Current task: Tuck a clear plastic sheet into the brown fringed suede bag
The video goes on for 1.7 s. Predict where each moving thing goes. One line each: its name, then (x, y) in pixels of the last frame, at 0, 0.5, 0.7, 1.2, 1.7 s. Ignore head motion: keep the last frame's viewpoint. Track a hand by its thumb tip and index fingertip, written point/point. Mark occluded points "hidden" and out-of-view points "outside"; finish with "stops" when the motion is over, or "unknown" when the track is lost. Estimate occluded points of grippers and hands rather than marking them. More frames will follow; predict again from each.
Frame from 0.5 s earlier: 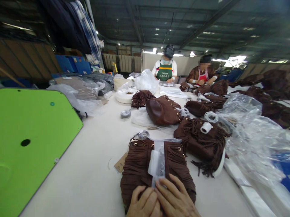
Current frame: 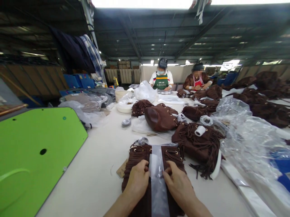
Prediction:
clear plastic sheet: (157, 172) (158, 169) (158, 168) (155, 165) (155, 161)
brown fringed suede bag: (155, 181) (156, 178) (157, 176) (154, 170) (153, 164)
left hand: (146, 173)/(151, 167) (154, 165)/(154, 168) (155, 161)/(153, 168) (148, 148)/(151, 149) (144, 144)/(146, 144)
right hand: (167, 173)/(164, 166) (162, 174)/(163, 168) (163, 175)/(162, 169) (163, 152)/(157, 146) (164, 153)/(155, 149)

